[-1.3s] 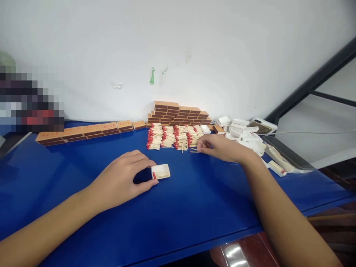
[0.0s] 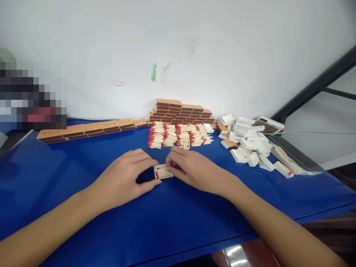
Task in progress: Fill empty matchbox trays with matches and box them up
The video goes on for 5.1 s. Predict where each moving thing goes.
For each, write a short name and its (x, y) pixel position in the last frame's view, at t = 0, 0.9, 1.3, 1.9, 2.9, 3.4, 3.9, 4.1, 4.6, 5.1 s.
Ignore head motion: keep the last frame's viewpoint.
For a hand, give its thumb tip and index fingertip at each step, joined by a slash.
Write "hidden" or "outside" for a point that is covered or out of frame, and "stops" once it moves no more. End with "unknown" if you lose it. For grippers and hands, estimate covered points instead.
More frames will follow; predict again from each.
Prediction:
red-tipped match: hidden hidden hidden hidden hidden (183, 149) (181, 151) (171, 157) (161, 167) hidden
right hand: (169, 168)/(170, 170) (183, 147)/(189, 150) (187, 148)/(189, 151) (185, 148)/(186, 151) (186, 148)/(186, 151) (186, 148)/(186, 153) (184, 150)/(184, 154) (176, 156)/(175, 159) (165, 164)/(166, 166) (189, 142)/(194, 146)

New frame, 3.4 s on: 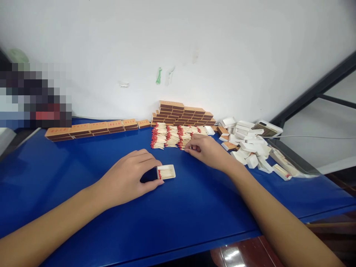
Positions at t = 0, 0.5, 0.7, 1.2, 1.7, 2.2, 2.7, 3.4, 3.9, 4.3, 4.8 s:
red-tipped match: (185, 150) (184, 152) (174, 157) (164, 166) hidden hidden hidden hidden hidden hidden hidden
red-tipped match: hidden hidden hidden hidden hidden hidden hidden (200, 155) (195, 155) (167, 167) hidden
right hand: (188, 149)/(188, 153) (186, 151)/(186, 154) (179, 156)/(178, 159) (168, 164)/(169, 166) (191, 143)/(196, 147) (194, 148)/(196, 152) (196, 148)/(197, 151) (205, 154)/(205, 157) (197, 154)/(200, 158) (172, 167)/(174, 169) (177, 150)/(176, 152)

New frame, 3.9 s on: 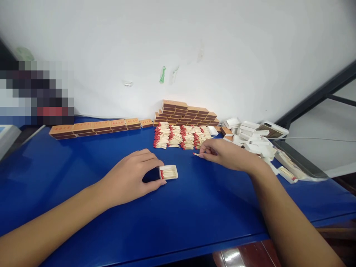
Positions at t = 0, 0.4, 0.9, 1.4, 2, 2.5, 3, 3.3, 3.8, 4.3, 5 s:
white matchbox tray: (169, 173) (169, 170) (170, 171) (170, 172) (170, 171) (165, 164) stops
red-tipped match: (199, 155) (169, 167) hidden hidden hidden hidden hidden hidden hidden hidden hidden
red-tipped match: hidden hidden hidden (173, 148) (172, 150) (169, 152) (165, 162) hidden hidden hidden hidden
red-tipped match: hidden hidden hidden hidden hidden hidden hidden (172, 146) (173, 146) (174, 149) (164, 161)
left hand: (165, 179)/(165, 169) (167, 177)/(166, 168) (166, 178)/(166, 167) (166, 179)/(166, 168) (166, 179)/(167, 167) (162, 170)/(161, 162) stops
right hand: (200, 154)/(203, 159) (175, 167)/(176, 169) (180, 150)/(179, 151) (178, 148)/(178, 150) (177, 149)/(177, 151) (175, 152)/(176, 154) (169, 162)/(170, 164) (177, 148)/(176, 149) (176, 147)/(175, 148) (177, 147)/(177, 151) (170, 161)/(169, 164)

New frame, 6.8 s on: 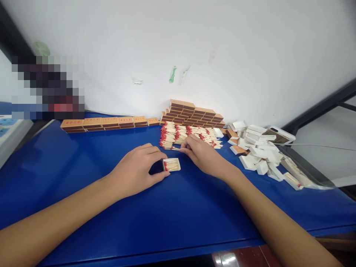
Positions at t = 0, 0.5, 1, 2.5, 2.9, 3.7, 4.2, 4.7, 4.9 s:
red-tipped match: (176, 149) (171, 158) hidden hidden hidden hidden hidden hidden hidden
red-tipped match: hidden (169, 148) (169, 148) (169, 148) (169, 148) (176, 150) (181, 154) stops
right hand: (183, 148)/(183, 151) (178, 158)/(179, 162) (176, 150)/(174, 151) (174, 150)/(173, 151) (173, 149)/(169, 148) (180, 149)/(182, 151) (187, 155)/(190, 156) (187, 154)/(189, 155) (186, 154)/(187, 155)

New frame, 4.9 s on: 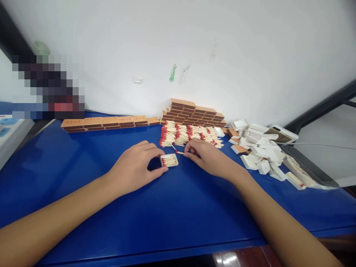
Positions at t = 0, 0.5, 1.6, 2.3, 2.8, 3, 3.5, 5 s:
red-tipped match: (180, 153) (170, 159) hidden hidden hidden hidden hidden hidden
red-tipped match: (174, 148) (174, 148) (171, 152) (176, 152) (174, 152) (170, 159) hidden hidden
right hand: (186, 153)/(187, 155) (178, 158)/(179, 160) (177, 148)/(177, 151) (184, 149)/(182, 153) (183, 152)/(182, 156) (178, 158)/(177, 162) (175, 147)/(175, 148) (184, 148)/(184, 152)

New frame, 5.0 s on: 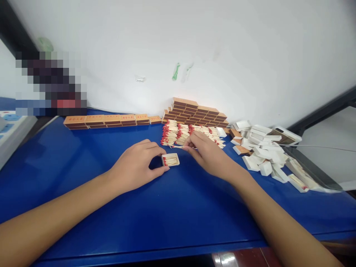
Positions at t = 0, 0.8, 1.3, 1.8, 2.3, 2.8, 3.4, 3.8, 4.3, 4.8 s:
white matchbox tray: (171, 159) (171, 160) (171, 162) (178, 170) (177, 170) (174, 167) (172, 162) stops
red-tipped match: (178, 147) (171, 158) (171, 159) hidden hidden hidden hidden hidden hidden hidden
red-tipped match: hidden hidden hidden hidden hidden (177, 145) (178, 151) (178, 151) (171, 158) (172, 160)
left hand: (168, 166)/(166, 157) (168, 167)/(166, 157) (168, 168)/(167, 159) (173, 177)/(175, 167) (173, 177)/(174, 168) (171, 174)/(172, 166) (169, 168)/(169, 160) stops
right hand: (185, 147)/(186, 151) (177, 160)/(176, 162) (177, 156)/(178, 157) (175, 147)/(177, 150) (169, 147)/(174, 149) (178, 146)/(178, 149) (181, 157)/(183, 161) (179, 161)/(179, 163) (177, 160)/(177, 162) (176, 158)/(179, 161)

